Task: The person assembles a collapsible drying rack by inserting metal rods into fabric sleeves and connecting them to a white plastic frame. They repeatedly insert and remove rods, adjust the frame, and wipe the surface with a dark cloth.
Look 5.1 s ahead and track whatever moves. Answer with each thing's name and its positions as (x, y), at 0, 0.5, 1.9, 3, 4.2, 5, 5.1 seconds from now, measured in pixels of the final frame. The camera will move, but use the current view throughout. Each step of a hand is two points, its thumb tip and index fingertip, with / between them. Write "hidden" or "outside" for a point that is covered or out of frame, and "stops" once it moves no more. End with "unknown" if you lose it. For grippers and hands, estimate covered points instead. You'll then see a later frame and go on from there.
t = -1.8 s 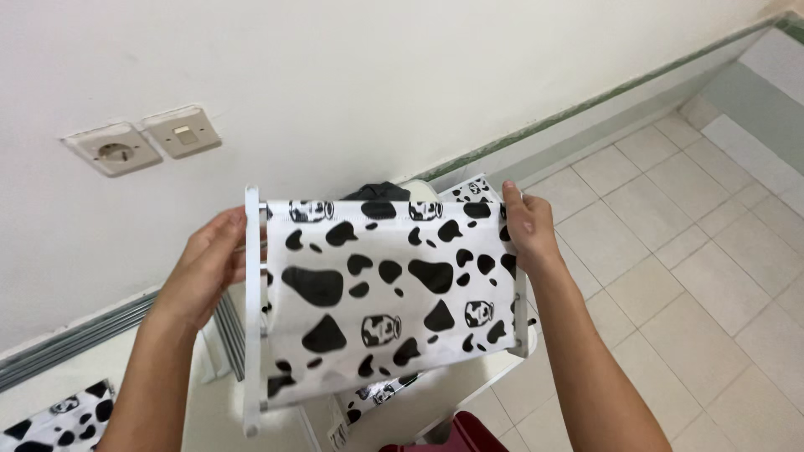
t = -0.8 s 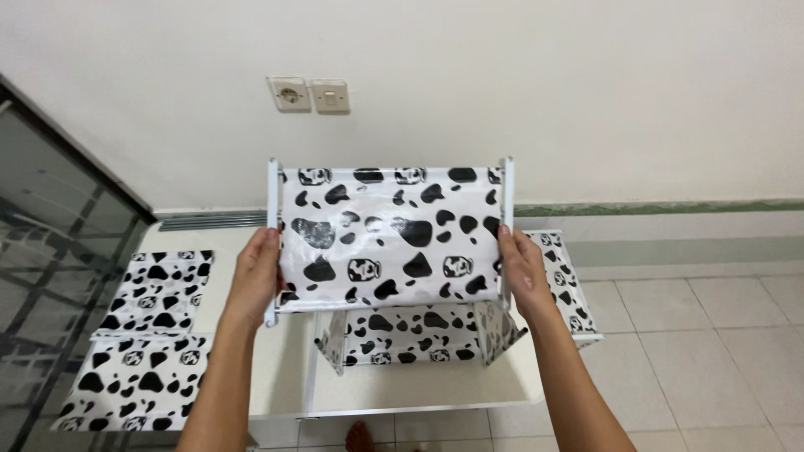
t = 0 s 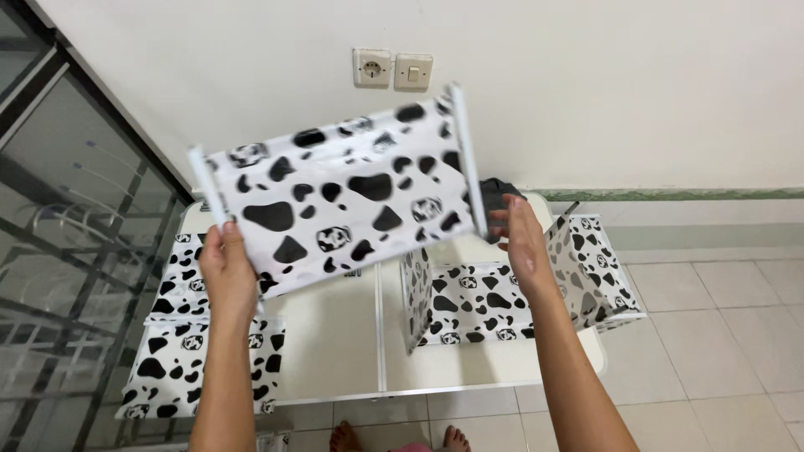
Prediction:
cow-print fabric shelf sleeve: (339, 195) (268, 218) (306, 344) (290, 310) (297, 264) (328, 195) (325, 195)
white plastic side bracket: (224, 226) (187, 271) (219, 321) (199, 251) (224, 234) (224, 246) (226, 246)
white plastic side bracket: (467, 161) (360, 156) (397, 329) (366, 303) (381, 255) (418, 155) (411, 150)
cow-print rack section with upright side panels: (484, 301) (492, 298) (490, 267) stops
left hand: (230, 224)/(248, 234) (188, 266)/(206, 272) (214, 318)/(222, 333) (228, 233)/(210, 259) (214, 266)/(224, 269) (224, 257)/(237, 274) (228, 257)/(247, 274)
right hand: (520, 203)/(505, 201) (422, 329)/(428, 338) (228, 278)/(254, 288) (206, 252)/(243, 266) (221, 195)/(253, 218) (246, 274)/(270, 299) (248, 273)/(256, 289)

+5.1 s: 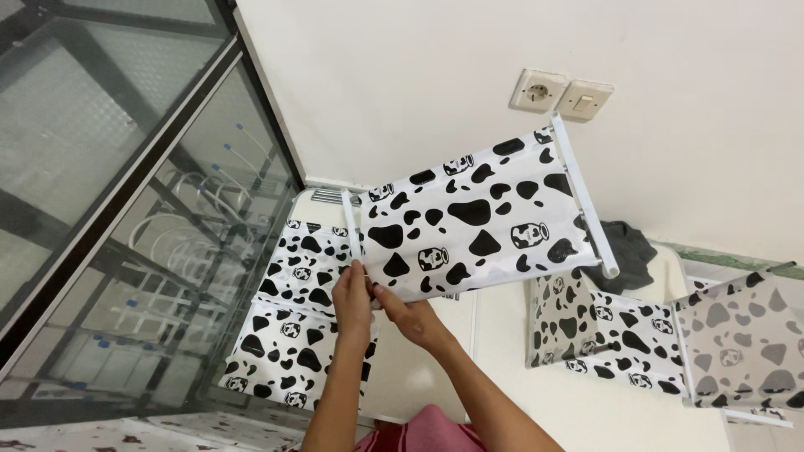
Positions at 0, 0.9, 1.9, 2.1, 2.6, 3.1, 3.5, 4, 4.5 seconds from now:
cow-print fabric shelf sleeve: (467, 220) (482, 274) (423, 246) (430, 269) (430, 288) (458, 302) (498, 280) (551, 281) (550, 328)
white plastic side bracket: (356, 251) (379, 261) (318, 262) (324, 270) (340, 261) (334, 260) (343, 300) (394, 296) (438, 248)
white plastic side bracket: (584, 195) (595, 285) (521, 222) (531, 260) (518, 311) (549, 340) (576, 322) (605, 334) (638, 391)
left hand: (356, 262)/(370, 283) (355, 278)/(369, 301) (323, 276)/(336, 296) (324, 279)/(337, 300) (323, 252)/(344, 271) (321, 258)/(342, 277) (331, 266)/(342, 276) (398, 277)/(392, 271) (444, 236)/(438, 229)
right hand: (379, 288)/(380, 304) (368, 305)/(362, 308) (541, 196)/(565, 193) (534, 223)/(533, 247) (499, 278)/(499, 306) (519, 312)/(525, 355) (562, 284)/(552, 321) (598, 298)/(579, 325) (595, 358)/(579, 383)

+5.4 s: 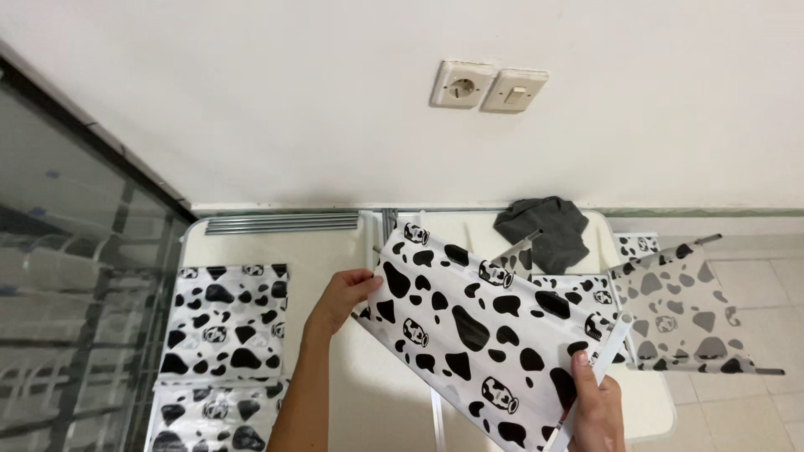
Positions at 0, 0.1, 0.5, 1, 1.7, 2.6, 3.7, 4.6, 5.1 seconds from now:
cow-print fabric shelf sleeve: (475, 333) (467, 337) (335, 323) (242, 360) (238, 433) stops
white plastic side bracket: (593, 377) (586, 376) (615, 376) (668, 377) (638, 385) (491, 410) (501, 431) (510, 432) (487, 374)
gray metal rod: hidden hidden outside (536, 447) (501, 445) (353, 371) (355, 399) (364, 408) (337, 351)
gray metal rod: hidden hidden (512, 403) (538, 382) (508, 380) (392, 327) (394, 347) (387, 365) (380, 302)
gray metal rod: hidden hidden (509, 346) (531, 332) (505, 328) (422, 293) (424, 302) (400, 317) (411, 259)
gray metal rod: hidden hidden (521, 297) (552, 289) (527, 288) (460, 275) (474, 279) (438, 282) (454, 234)
left hand: (377, 277)/(384, 281) (358, 292)/(364, 292) (239, 321)/(242, 321) (133, 389)/(133, 385) outside/(156, 447) (357, 361)/(377, 350) (365, 398)/(378, 386) (363, 377)/(373, 373) (350, 350)/(360, 340)
right hand: (583, 364)/(558, 370) (576, 344)/(565, 376) (589, 351)/(605, 391) (638, 347)/(655, 387) (613, 348)/(627, 386) (508, 357)/(496, 394) (510, 388)/(496, 423) (510, 389)/(509, 430) (503, 323)/(497, 364)

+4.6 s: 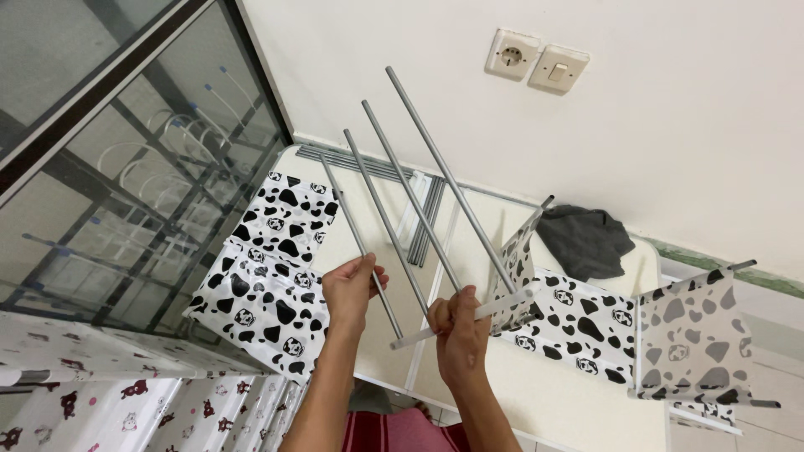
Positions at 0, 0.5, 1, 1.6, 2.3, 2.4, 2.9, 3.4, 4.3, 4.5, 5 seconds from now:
white plastic side bracket: (462, 319) (465, 283) (465, 264) (499, 314) (480, 283) (469, 274) (450, 283) (465, 300) (468, 309) (478, 309) (476, 287)
gray metal rod: (362, 247) (360, 209) (322, 181) (357, 174) stops
gray metal rod: (389, 227) (403, 191) (384, 173) (406, 205) (402, 183) (395, 176) (381, 192) (393, 220) (373, 235) (345, 224) (340, 199)
gray metal rod: (412, 196) (439, 171) (420, 160) (448, 207) (443, 189) (437, 180) (421, 180) (420, 193) (409, 201) (420, 198) (424, 185)
gray metal rod: (450, 180) (480, 163) (460, 147) (497, 202) (487, 179) (480, 169) (458, 170) (457, 176) (445, 183) (462, 182) (461, 172)
left hand: (371, 256)/(379, 261) (369, 234)/(380, 234) (338, 196)/(341, 200) (375, 181)/(374, 187) (384, 173)/(393, 184) (381, 182)/(402, 191) (397, 226)/(407, 229) (406, 245)/(414, 251) (391, 252)/(394, 259) (364, 246)/(370, 250) (364, 208)/(364, 211)
right hand: (475, 286)/(463, 320) (495, 249)/(476, 278) (480, 232)/(466, 266) (518, 292)/(493, 321) (495, 257)/(479, 289) (494, 248)/(472, 274) (478, 252)/(457, 279) (478, 268)/(467, 299) (475, 277)/(465, 311) (486, 276)/(477, 313) (482, 257)/(475, 288)

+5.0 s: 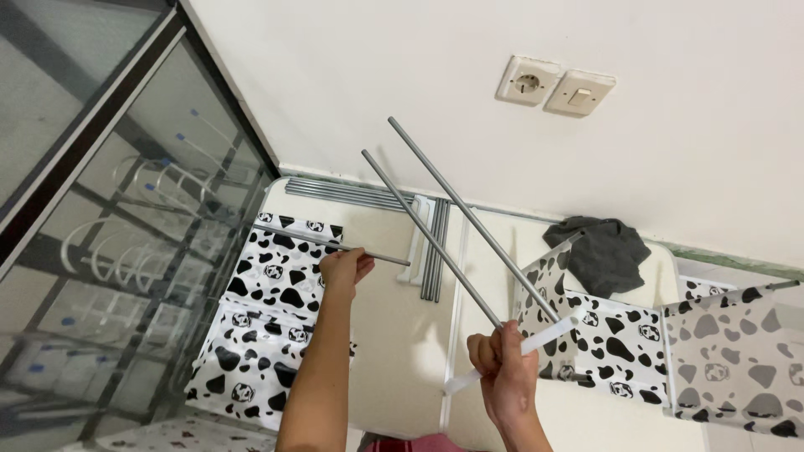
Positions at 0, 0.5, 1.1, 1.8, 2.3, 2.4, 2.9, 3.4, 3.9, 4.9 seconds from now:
white plastic side bracket: (511, 355) (509, 347) (505, 365) (457, 336) (475, 328) (480, 332) (502, 321) (518, 314) (487, 326) (496, 324)
gray metal rod: (333, 245) (334, 206) (338, 206) (336, 199) (336, 199) (336, 199) (336, 199) (336, 199) (336, 199) hidden
gray metal rod: (432, 239) (437, 230) (441, 243) (383, 232) (384, 253) (394, 255) (393, 262) (347, 266) (328, 233) (335, 204)
gray metal rod: (474, 220) (490, 227) (491, 244) (415, 208) (403, 219) (416, 220) (414, 221) (437, 224) (439, 210) (451, 225)
left hand: (360, 248)/(360, 251) (357, 211)/(359, 216) (368, 213)/(370, 219) (410, 260)/(421, 254) (410, 259)/(418, 267) (418, 261)/(424, 268) (431, 279)/(441, 280) (375, 271)/(378, 277) (345, 236)/(346, 239) (350, 208)/(352, 213)
right hand: (513, 319)/(509, 355) (516, 317)/(507, 348) (512, 333)/(503, 368) (480, 292)/(458, 315) (502, 298)/(472, 304) (510, 302)/(481, 308) (522, 308)/(490, 315) (534, 308)/(504, 315) (524, 296)/(489, 300) (521, 316)/(483, 316)

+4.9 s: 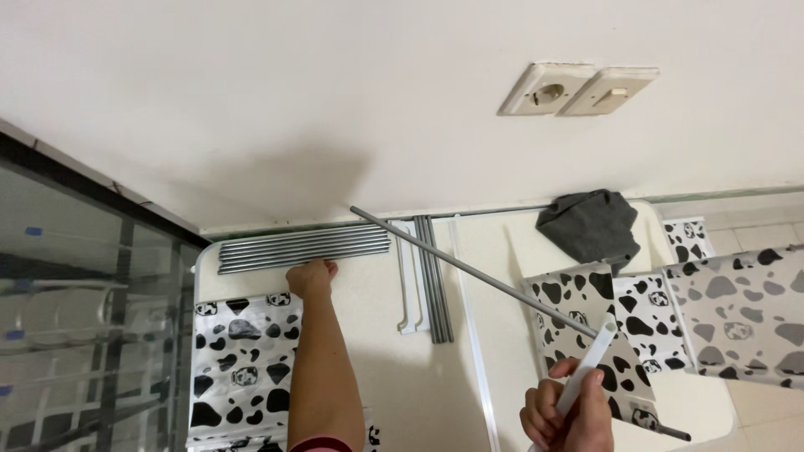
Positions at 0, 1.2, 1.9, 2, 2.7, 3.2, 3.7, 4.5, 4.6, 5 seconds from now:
white plastic side bracket: (403, 279) (403, 279) (403, 279) (403, 279) (403, 279) (403, 279) (403, 279) (403, 279) (403, 279) (391, 264)
white plastic side bracket: (575, 383) (557, 382) (574, 393) (567, 391) (542, 331) (541, 368) (546, 376) (466, 303) (458, 295) (423, 282)
gray metal rod: (475, 271) (431, 319) (428, 341) (421, 335) (393, 290) (294, 271) (305, 265) (295, 267) stops
left hand: (323, 257)/(326, 262) (488, 305)/(494, 305) (492, 327)/(494, 309) (480, 320)/(479, 303) (409, 279)/(417, 289) (318, 261)/(327, 263) (344, 256)/(349, 264) (387, 292)/(380, 293) (400, 295)/(386, 293) (400, 296)/(394, 299)
right hand: (603, 368)/(554, 374) (569, 354)/(546, 381) (582, 355)/(561, 386) (575, 353)/(555, 386) (542, 336)/(519, 350) (550, 344)/(528, 363) (559, 351)/(537, 370) (461, 288)/(466, 283) (447, 276)/(454, 274) (419, 255)/(423, 261)

